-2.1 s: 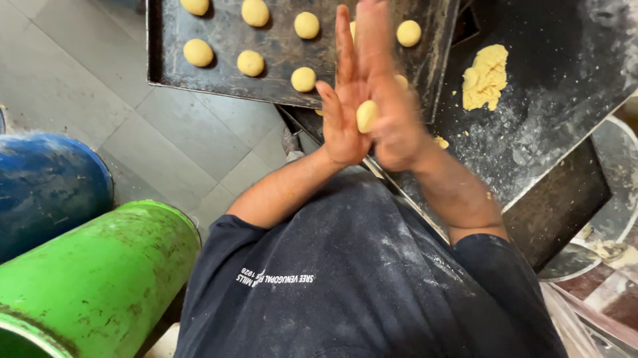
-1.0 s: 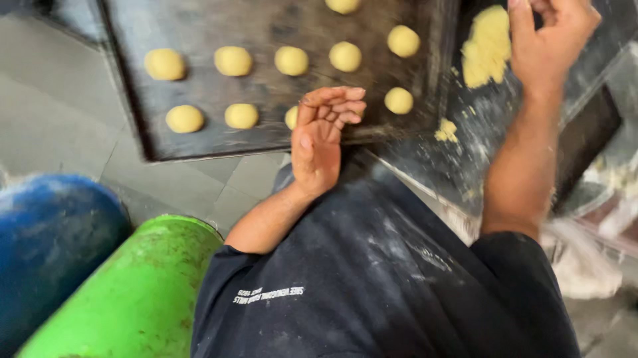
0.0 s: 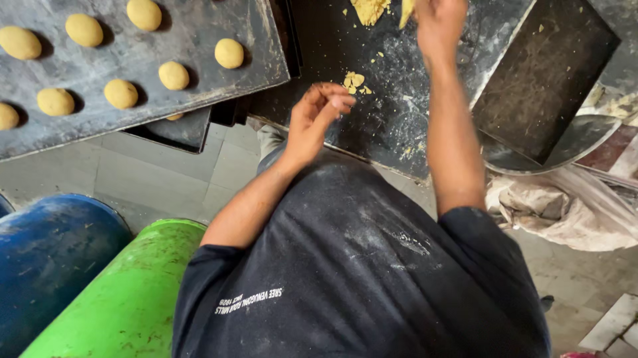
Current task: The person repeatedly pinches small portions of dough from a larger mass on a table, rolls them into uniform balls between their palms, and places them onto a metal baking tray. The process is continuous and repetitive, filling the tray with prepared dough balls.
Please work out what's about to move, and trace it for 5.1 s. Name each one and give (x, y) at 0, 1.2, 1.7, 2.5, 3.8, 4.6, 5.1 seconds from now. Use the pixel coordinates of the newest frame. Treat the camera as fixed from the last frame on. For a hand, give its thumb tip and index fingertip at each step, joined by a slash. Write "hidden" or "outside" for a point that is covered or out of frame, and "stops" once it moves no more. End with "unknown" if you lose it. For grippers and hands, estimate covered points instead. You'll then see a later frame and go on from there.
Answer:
yellow dough ball: (407, 12) hidden (348, 109) (352, 91) (369, 135) (361, 99) (375, 113)
left hand: (337, 99)/(343, 89) (336, 59)/(346, 26) (310, 59)/(333, 19) (342, 67)/(353, 83) (377, 86)/(362, 31) (351, 77)/(357, 87) (360, 75)/(366, 43)
right hand: outside (380, 105)/(357, 46) (369, 116)/(346, 43) (358, 101)/(355, 92) (397, 143)/(395, 55) (374, 109)/(372, 103) (394, 108)/(380, 57)

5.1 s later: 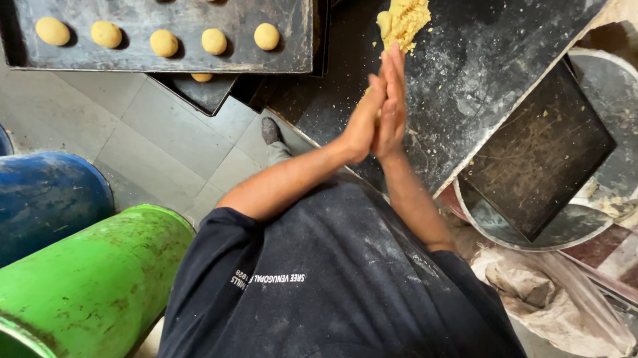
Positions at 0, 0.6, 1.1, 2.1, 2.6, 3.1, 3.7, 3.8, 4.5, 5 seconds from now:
yellow dough ball: (377, 112) (398, 130) (371, 132) (303, 135) (249, 111) (191, 70) (147, 15) (147, 6) outside hidden
left hand: (371, 79)/(383, 57) (370, 120)/(393, 48) (384, 120)/(367, 37) (292, 121)/(284, 29) (218, 102)/(222, 13) (159, 57)/outside outside outside (60, 20)/outside (93, 26)/(122, 11)
right hand: (394, 108)/(391, 63) (414, 144)/(442, 41) (367, 157)/(411, 36) (307, 140)/(366, 47) (239, 122)/(239, 15) (163, 72)/outside (160, 39)/(139, 3) (160, 15)/outside unknown

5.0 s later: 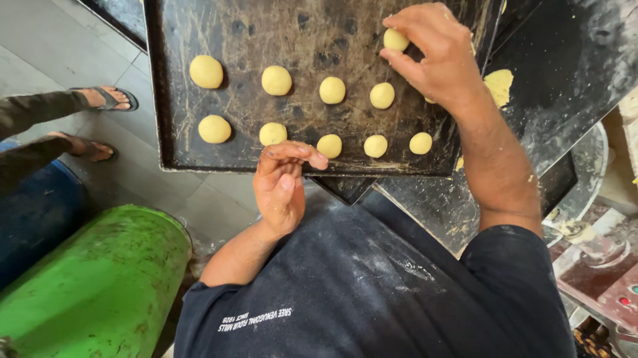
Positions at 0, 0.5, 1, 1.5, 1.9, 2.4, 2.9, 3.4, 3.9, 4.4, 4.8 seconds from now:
yellow dough ball: hidden hidden hidden hidden (489, 184) (445, 192) (459, 189) (473, 187) hidden hidden hidden
left hand: (287, 179)/(302, 153) (295, 184)/(307, 160) (428, 229)/(435, 216) (483, 220)/(485, 212) (456, 192)/(455, 187) (456, 163)/(453, 181) (452, 158)/(448, 174) (487, 163)/(491, 154) (532, 202)/(537, 168) (549, 229)/(548, 182) (560, 266)/(559, 199)

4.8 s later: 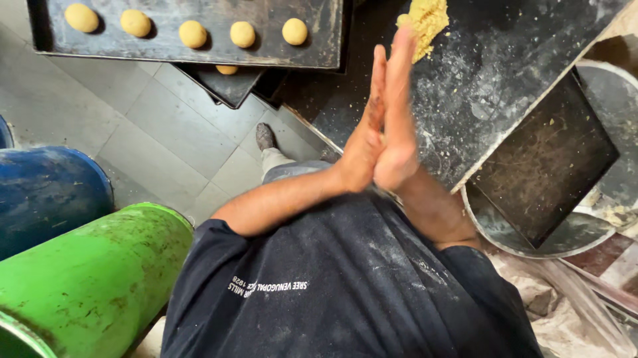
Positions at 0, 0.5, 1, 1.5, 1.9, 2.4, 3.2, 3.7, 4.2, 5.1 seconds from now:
yellow dough ball: hidden hidden hidden (79, 58) hidden hidden (73, 36) outside outside outside
left hand: (357, 127)/(373, 57) (266, 116)/(299, 35) (112, 81)/(179, 7) (2, 49)/outside outside outside outside outside (255, 84)/(272, 72) (406, 55)/(411, 51)
right hand: (389, 155)/(397, 51) (286, 144)/(316, 41) (120, 96)/outside (8, 78)/outside (31, 40)/outside (1, 67)/outside (40, 40)/(16, 2) unknown

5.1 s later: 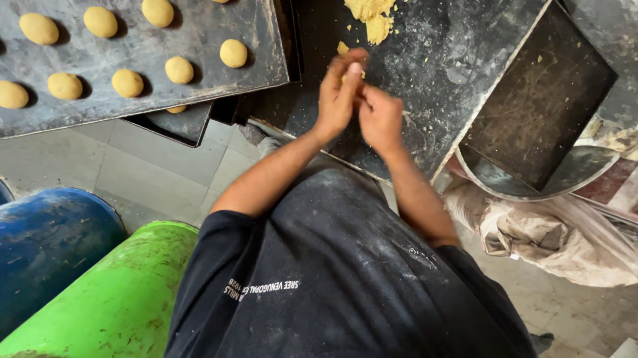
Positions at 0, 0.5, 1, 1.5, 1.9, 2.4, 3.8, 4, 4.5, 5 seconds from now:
yellow dough ball: (360, 74) (359, 83) (358, 97) (357, 118) hidden hidden outside outside (44, 82) outside
left hand: (354, 70)/(359, 63) (351, 62)/(372, 42) (322, 63)/(324, 20) (345, 89)/(340, 21) (259, 112)/(224, 18) (72, 102)/(56, 30) outside/(2, 60) outside/(13, 38) outside outside/(19, 53)
right hand: (360, 96)/(359, 76) (371, 88)/(370, 39) (348, 109)/(328, 43) (355, 117)/(363, 18) (262, 119)/outside (45, 132)/(4, 8) outside outside (108, 92)/(78, 57) outside

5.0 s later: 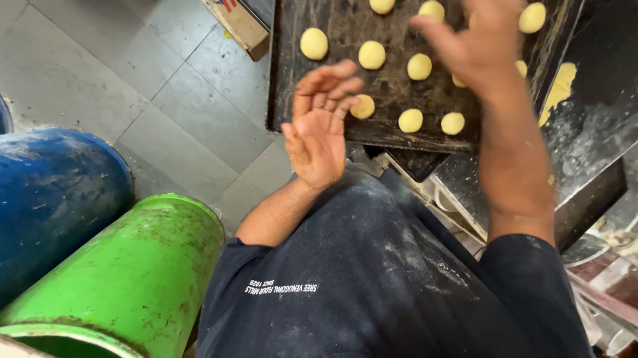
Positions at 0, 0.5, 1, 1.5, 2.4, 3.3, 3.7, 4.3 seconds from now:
yellow dough piece: hidden hidden hidden hidden (546, 143) (489, 158) (500, 179) (520, 218)
left hand: (287, 127)/(326, 76) (467, 216)/(485, 194) (515, 184)/(517, 176) (494, 174)/(496, 169) (502, 165)/(501, 162) (498, 139)/(504, 145) (485, 148)/(506, 134) (504, 194)/(526, 176)
right hand: (426, 35)/(443, 8) (563, 97)/(579, 88) unknown

